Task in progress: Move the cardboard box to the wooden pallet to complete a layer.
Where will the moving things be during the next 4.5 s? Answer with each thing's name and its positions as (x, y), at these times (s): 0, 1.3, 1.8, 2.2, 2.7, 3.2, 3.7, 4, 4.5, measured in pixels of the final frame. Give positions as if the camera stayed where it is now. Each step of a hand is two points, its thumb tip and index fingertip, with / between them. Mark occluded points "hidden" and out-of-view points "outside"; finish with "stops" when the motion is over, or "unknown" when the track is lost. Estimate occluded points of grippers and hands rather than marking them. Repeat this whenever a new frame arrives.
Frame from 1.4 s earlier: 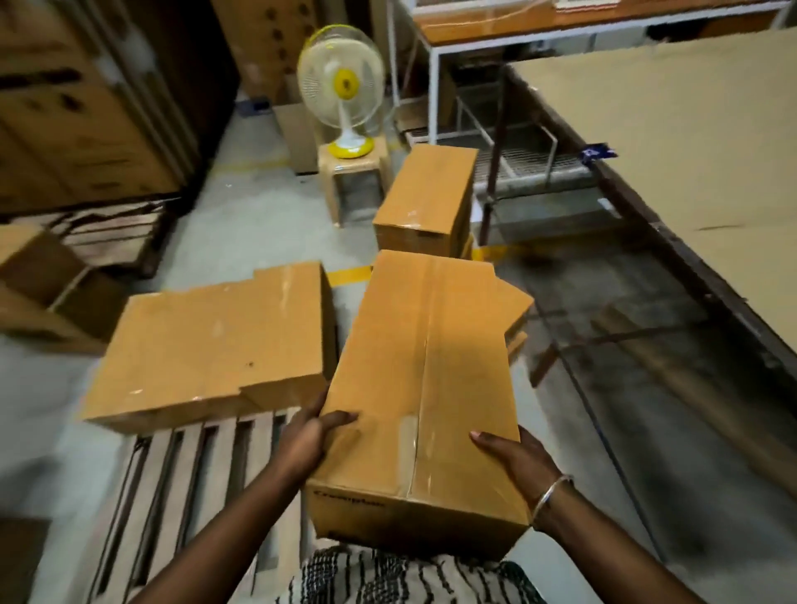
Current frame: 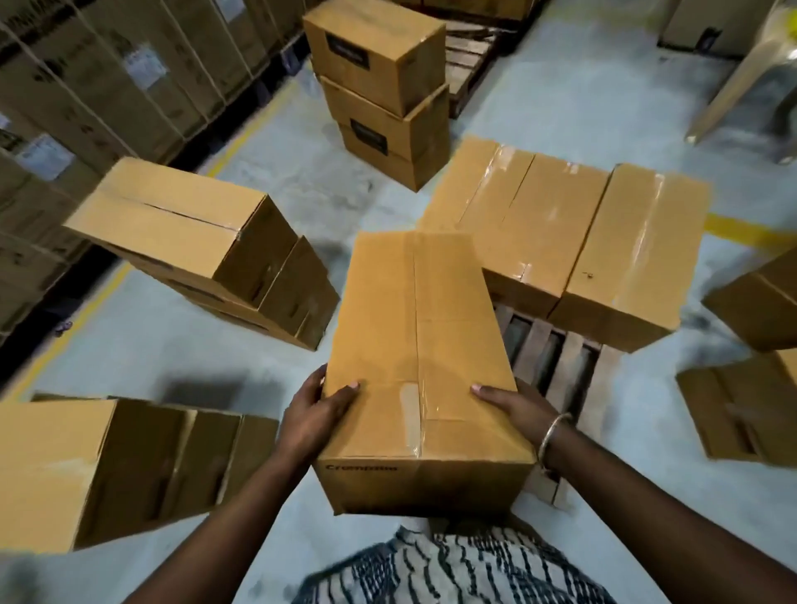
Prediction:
taped cardboard box: (421, 361) (403, 320) (410, 326) (411, 324) (412, 318) (414, 311) stops
left hand: (357, 380)/(336, 361) (354, 347)/(350, 333) (358, 350)/(358, 331) (356, 351)/(358, 330) (354, 351)/(358, 329) (355, 328)/(355, 314) (347, 315)/(365, 294) (387, 351)/(409, 325) (562, 554)/(587, 509)
right hand: (469, 390)/(477, 385) (397, 370)/(425, 368) (405, 376)/(435, 368) (417, 376)/(437, 362) (423, 374)/(439, 353) (404, 366)/(413, 360) (395, 384)/(411, 380) (452, 461)/(468, 457) outside

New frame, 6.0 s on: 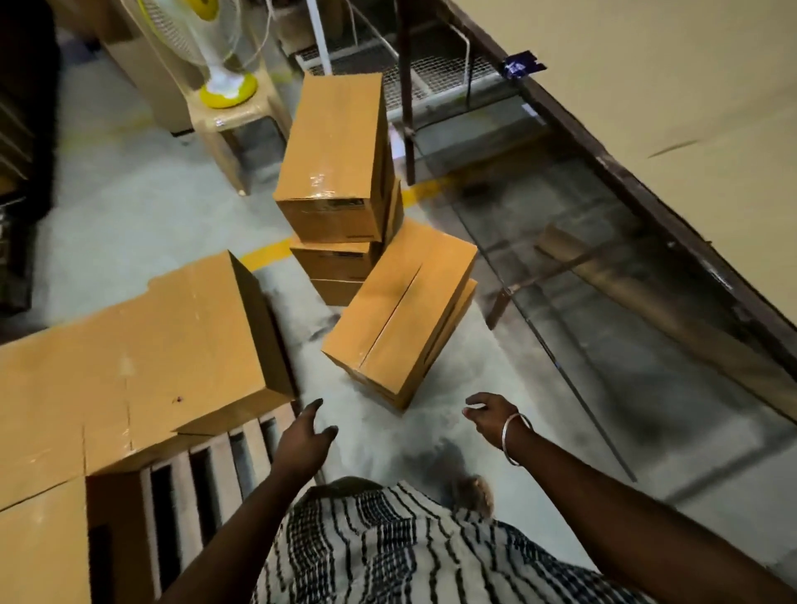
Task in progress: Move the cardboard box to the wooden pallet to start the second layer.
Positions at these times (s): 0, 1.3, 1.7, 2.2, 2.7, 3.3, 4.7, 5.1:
taped cardboard box: (401, 305) (411, 295) (415, 291) (431, 275) (446, 361) outside outside (116, 600)
left hand: (335, 428)/(320, 400) (365, 308)/(362, 316) (370, 301)/(373, 295) (362, 279)/(369, 265) (377, 408)/(368, 378) outside outside outside
right hand: (462, 417)/(464, 410) (416, 318)/(423, 335) (440, 306)/(448, 308) (470, 288)/(486, 281) (512, 375)/(520, 349) outside/(327, 564) outside outside/(160, 596)

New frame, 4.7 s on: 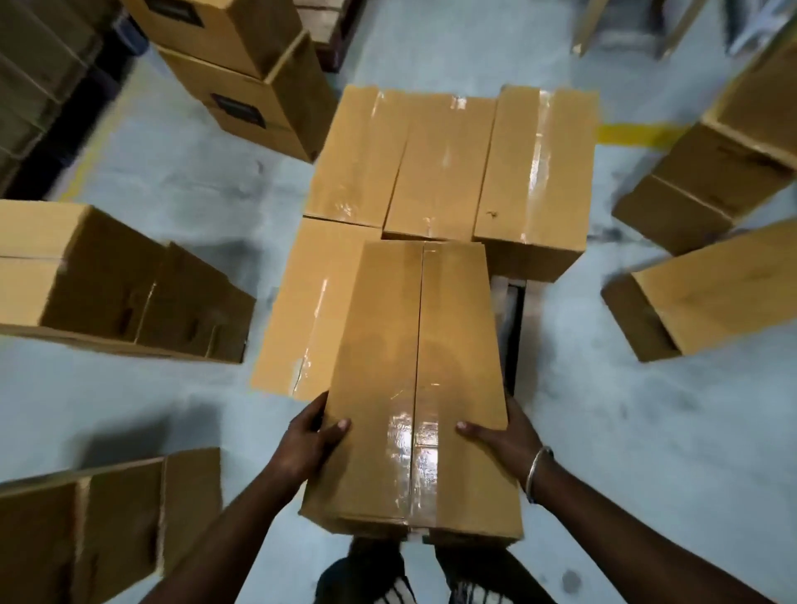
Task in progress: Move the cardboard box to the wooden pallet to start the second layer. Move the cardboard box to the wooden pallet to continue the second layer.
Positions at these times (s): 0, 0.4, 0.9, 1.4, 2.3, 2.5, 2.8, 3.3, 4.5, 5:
taped cardboard box: (417, 386) (412, 345) (411, 337) (413, 332) (409, 325) (411, 317) stops
left hand: (350, 416)/(340, 391) (360, 379)/(345, 355) (359, 370)/(358, 347) (346, 423)/(346, 416) (332, 412)/(337, 407) (331, 399)/(329, 391) (326, 416)/(336, 397) (418, 409)/(433, 384) outside/(775, 375) (781, 293)/(762, 281)
right hand: (456, 428)/(480, 386) (424, 392)/(450, 362) (419, 380)/(448, 364) (429, 385)/(450, 386) (419, 398)/(439, 395) (405, 411)/(415, 407) (423, 452)/(438, 444) (547, 543)/(559, 537) outside outside

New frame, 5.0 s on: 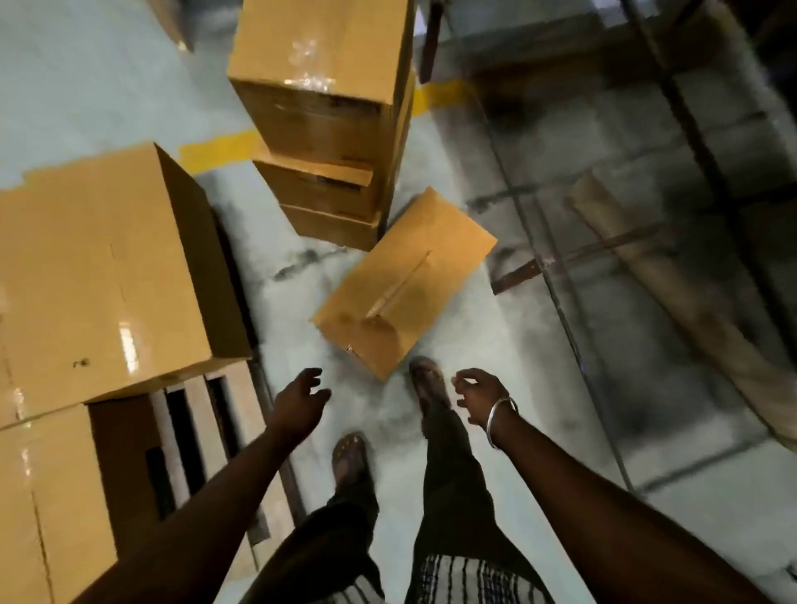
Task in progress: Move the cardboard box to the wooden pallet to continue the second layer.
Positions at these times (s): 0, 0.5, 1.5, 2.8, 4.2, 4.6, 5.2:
taped cardboard box: (405, 281) (405, 281) (370, 345) (182, 508) (160, 475) stops
left hand: (328, 394)/(322, 374) (356, 335)/(337, 331) (312, 426)/(297, 426) outside outside (72, 592)/(55, 568) (248, 204)/(235, 201)
right hand: (448, 383)/(447, 381) (442, 270)/(444, 263) (413, 285)/(442, 259) (184, 436)/(145, 415) (171, 539)/(178, 498) (222, 417)/(239, 375) (375, 126)/(383, 134)

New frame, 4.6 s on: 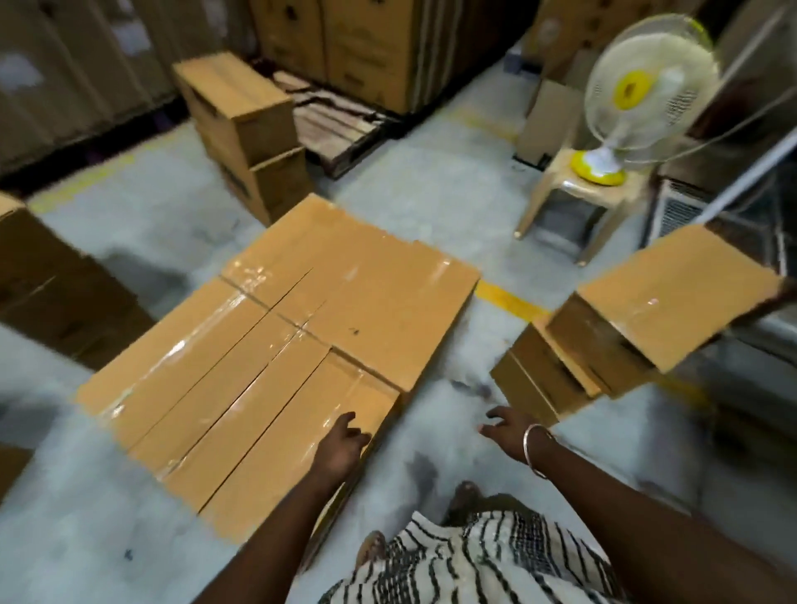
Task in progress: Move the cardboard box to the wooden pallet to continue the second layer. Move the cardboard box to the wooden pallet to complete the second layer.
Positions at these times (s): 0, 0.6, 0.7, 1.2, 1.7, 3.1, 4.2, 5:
taped cardboard box: (666, 305) (666, 305) (666, 305) (642, 310) (641, 320) (526, 235) (448, 147) (430, 131)
left hand: (370, 435)/(358, 417) (563, 358)/(549, 349) (583, 343)/(571, 336) (616, 290)/(604, 281) (607, 278)/(579, 275) (506, 203)/(480, 204) (457, 126)/(435, 143) (457, 143)/(439, 176)
right hand: (476, 433)/(486, 423) (660, 382)/(657, 387) (680, 371)/(677, 377) (687, 345)/(704, 368) (672, 308)/(670, 335) (602, 227)/(579, 246) (502, 132)/(488, 147) (467, 106)/(447, 123)

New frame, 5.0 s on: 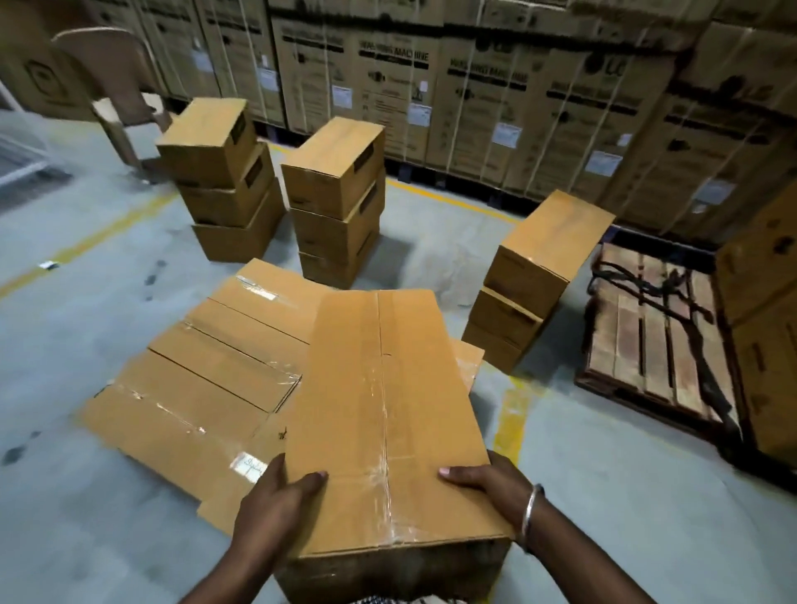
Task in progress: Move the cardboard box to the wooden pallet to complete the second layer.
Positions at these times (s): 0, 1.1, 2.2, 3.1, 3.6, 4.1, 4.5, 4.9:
taped cardboard box: (389, 423) (490, 310) (416, 293) (409, 314) (400, 413) stops
left hand: (328, 466)/(288, 451) (466, 366)/(421, 373) (465, 351)/(431, 354) (458, 366)/(434, 381) (477, 504)/(467, 511) outside outside outside
right hand: (439, 480)/(442, 459) (546, 315)/(521, 324) (468, 298)/(457, 300) (453, 336)/(433, 328) (447, 433)/(435, 425) outside outside outside

